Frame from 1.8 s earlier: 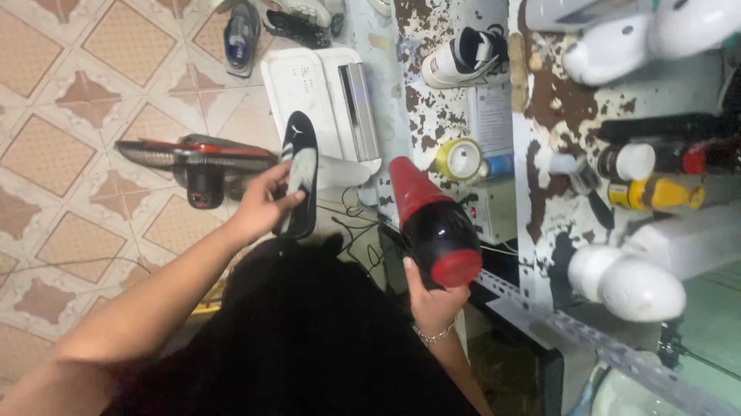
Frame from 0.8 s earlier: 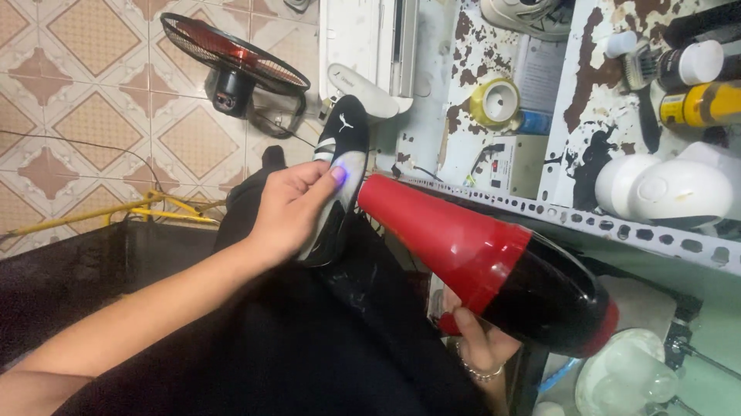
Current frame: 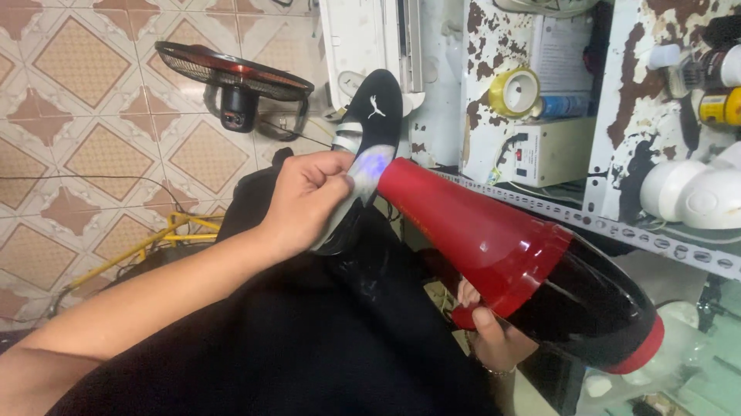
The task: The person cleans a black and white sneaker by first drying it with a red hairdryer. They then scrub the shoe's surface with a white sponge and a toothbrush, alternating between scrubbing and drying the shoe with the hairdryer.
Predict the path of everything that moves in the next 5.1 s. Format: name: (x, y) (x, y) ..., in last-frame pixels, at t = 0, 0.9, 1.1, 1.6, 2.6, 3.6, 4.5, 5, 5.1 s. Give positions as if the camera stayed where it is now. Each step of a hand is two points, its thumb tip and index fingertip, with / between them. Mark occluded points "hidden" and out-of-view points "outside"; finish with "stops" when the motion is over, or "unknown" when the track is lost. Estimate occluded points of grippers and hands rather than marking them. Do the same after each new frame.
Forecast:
black and white sneaker: (360, 159) (377, 161) (392, 173) (433, 187) (437, 192) (432, 201) (439, 196) stops
red and black hairdryer: (527, 268) (524, 291) (539, 292) (573, 292) (572, 285) (574, 295) (570, 300) stops
left hand: (348, 180)/(369, 179) (364, 210)/(371, 177) (380, 207)/(390, 176) (423, 215)/(433, 184) (421, 209)/(436, 175) (413, 218)/(406, 179) (408, 225)/(395, 192) stops
right hand: (478, 303)/(497, 274) (467, 318)/(479, 308) (486, 320)/(490, 314) (528, 325)/(543, 306) (526, 318)/(540, 312) (535, 326)/(549, 316) (527, 327)/(537, 317) (525, 330)/(534, 325) (528, 332)/(544, 313)

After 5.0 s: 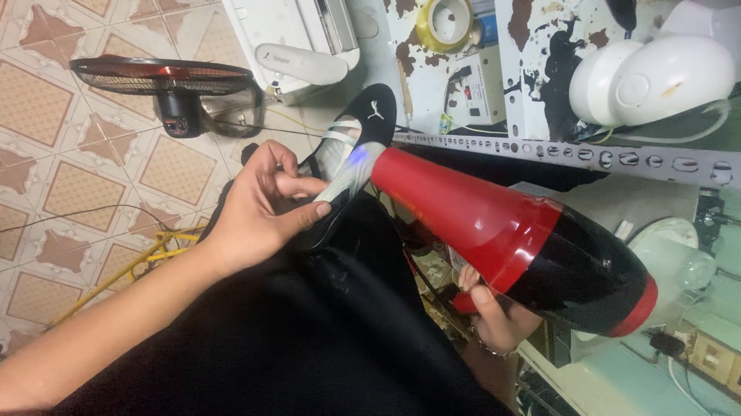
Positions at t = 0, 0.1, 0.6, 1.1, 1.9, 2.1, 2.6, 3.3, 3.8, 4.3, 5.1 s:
black and white sneaker: (346, 164) (347, 165) (348, 164) (348, 164) (350, 163) (345, 157) (342, 164) (321, 169) (322, 168) (330, 166) (332, 165)
red and black hairdryer: (518, 244) (518, 245) (532, 255) (532, 250) (530, 246) (527, 244) (517, 240) (512, 231) (498, 227) stops
left hand: (322, 205)/(291, 176) (323, 206)/(292, 177) (322, 205)/(293, 176) (324, 205)/(294, 176) (325, 209)/(296, 182) (328, 215)/(300, 192) (318, 205)/(288, 182) (292, 188)/(266, 164) (300, 193)/(271, 167) (312, 204)/(274, 172) (311, 204)/(276, 174)
right hand: (477, 286)/(484, 279) (479, 287)/(491, 264) (492, 294)/(493, 279) (490, 291)/(522, 246) (490, 291)/(517, 247) (490, 292)/(516, 248) (486, 286)/(501, 242) (479, 277)/(509, 227) (471, 274)/(481, 249) (474, 275)/(508, 226) (473, 273)/(499, 225)

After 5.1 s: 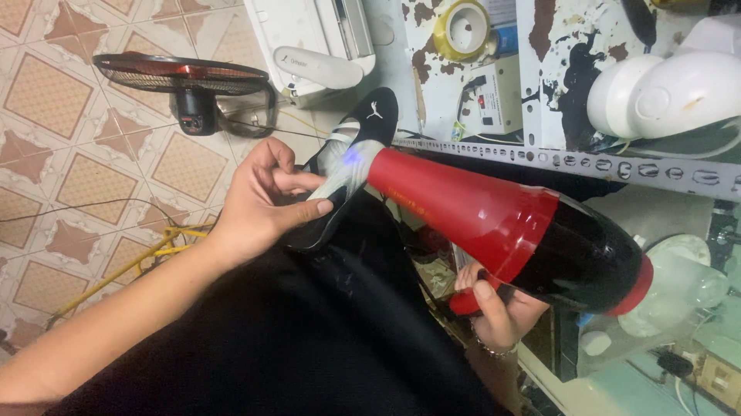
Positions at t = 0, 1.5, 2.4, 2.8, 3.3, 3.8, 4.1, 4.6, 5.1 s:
black and white sneaker: (346, 166) (354, 161) (356, 168) (362, 167) (355, 165) stops
red and black hairdryer: (514, 233) (525, 239) (565, 232) (515, 212) (497, 208) (486, 209) (484, 208) (485, 206) (477, 208)
left hand: (323, 205)/(290, 173) (330, 217)/(296, 189) (332, 199)/(341, 186) (344, 199)/(349, 193) (328, 204)/(337, 190) (323, 203)/(330, 192) (330, 199)/(333, 198) (317, 208)/(334, 188) (324, 199)/(334, 197)
right hand: (481, 281)/(510, 235) (490, 286)/(518, 237) (497, 268)/(511, 254) (451, 257)/(458, 246) (446, 254)/(461, 236) (438, 254)/(447, 242) (438, 255)/(451, 235) (439, 252)/(457, 228) (433, 252)/(446, 234)

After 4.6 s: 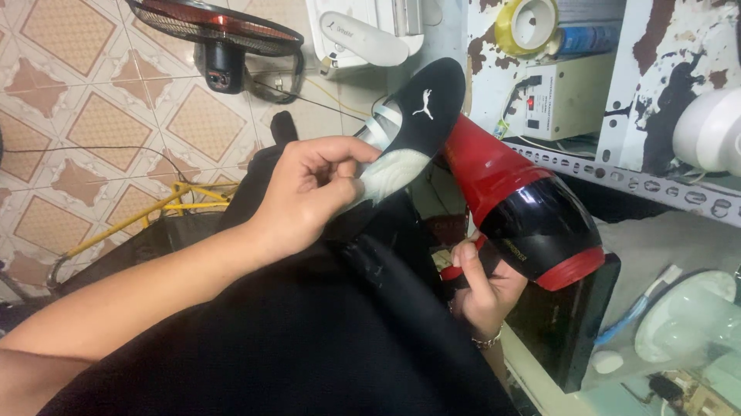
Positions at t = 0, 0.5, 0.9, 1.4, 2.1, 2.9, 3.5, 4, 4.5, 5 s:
black and white sneaker: (401, 142) (399, 147) (400, 148) (402, 151) (404, 152) (401, 156) (378, 146) (302, 129) (246, 140) (226, 104)
red and black hairdryer: (523, 205) (498, 205) (498, 208) (500, 210) (499, 214) (494, 218) (483, 190) (355, 42) outside outside
left hand: (356, 184)/(377, 166) (365, 175)/(375, 175) (365, 174)/(379, 172) (364, 179)/(377, 175) (373, 177)/(376, 186) (366, 180)/(373, 185) (345, 171)/(364, 167) (307, 148)/(311, 122) (249, 159)/(256, 136) (236, 131)/(246, 109)
right hand: (468, 246)/(490, 224) (461, 245)/(477, 228) (462, 246)/(475, 229) (461, 246)/(476, 230) (459, 246)/(470, 231) (455, 246)/(468, 231) (450, 228)/(455, 218) (381, 109)/(401, 80) (349, 51)/(358, 19) (367, 70)/(376, 35)

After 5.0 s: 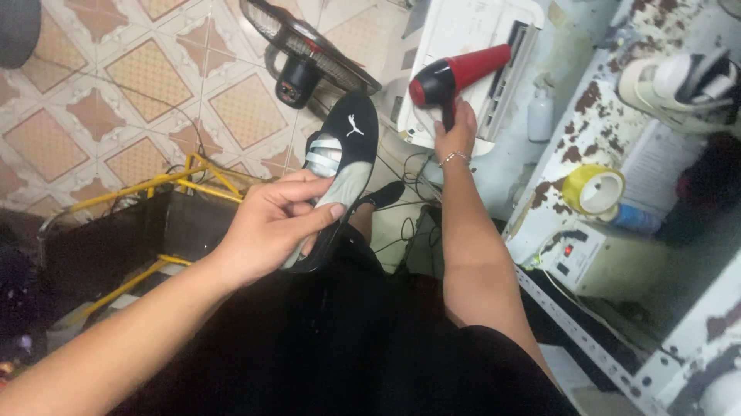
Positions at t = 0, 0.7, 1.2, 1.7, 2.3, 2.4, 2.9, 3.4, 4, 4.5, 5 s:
black and white sneaker: (335, 180) (424, 269) (499, 325) (545, 400) (516, 379) (512, 376) (509, 377) (514, 375) (519, 379) (511, 376) (508, 371)
red and black hairdryer: (453, 76) (616, 302) stops
small white sponge: outside outside outside outside outside (574, 409) (576, 410) outside (595, 411) outside (544, 413)
left hand: (337, 213)/(350, 188) (400, 278)/(419, 263) (488, 338)/(496, 321) outside/(548, 395) (512, 412)/(528, 390) (509, 410)/(525, 389) (507, 408)/(524, 388) (505, 397)/(524, 372) (507, 402)/(528, 376) (507, 406)/(525, 384) (503, 404)/(519, 384)
right hand: (437, 124)/(461, 98) (526, 372)/(532, 375) outside outside outside/(568, 393) outside/(562, 387) outside/(565, 382) outside outside/(585, 389) outside/(570, 394) outside/(550, 396)

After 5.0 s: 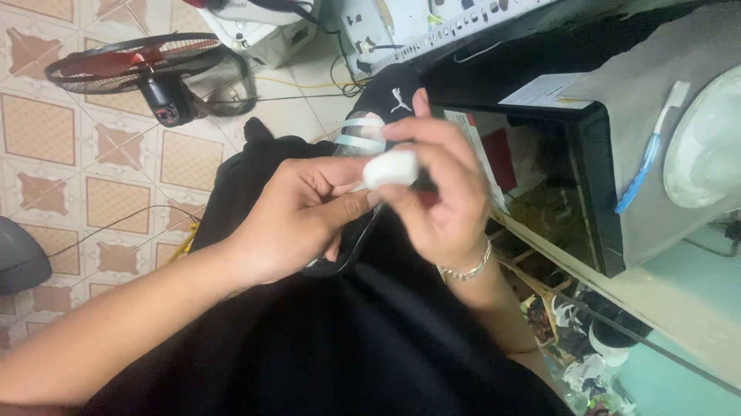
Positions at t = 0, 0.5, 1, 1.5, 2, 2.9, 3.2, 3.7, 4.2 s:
small white sponge: (390, 170) (385, 181) (391, 172) (399, 159) (399, 158) (379, 182) (385, 173) (376, 180) (370, 186)
right hand: (375, 181)/(391, 151) (382, 187)/(391, 157) (378, 178)/(392, 149) (382, 173)/(394, 147) (385, 173)/(395, 147) (372, 188)/(383, 160) (369, 182)/(383, 153) (364, 188)/(378, 160) (363, 188)/(375, 161)

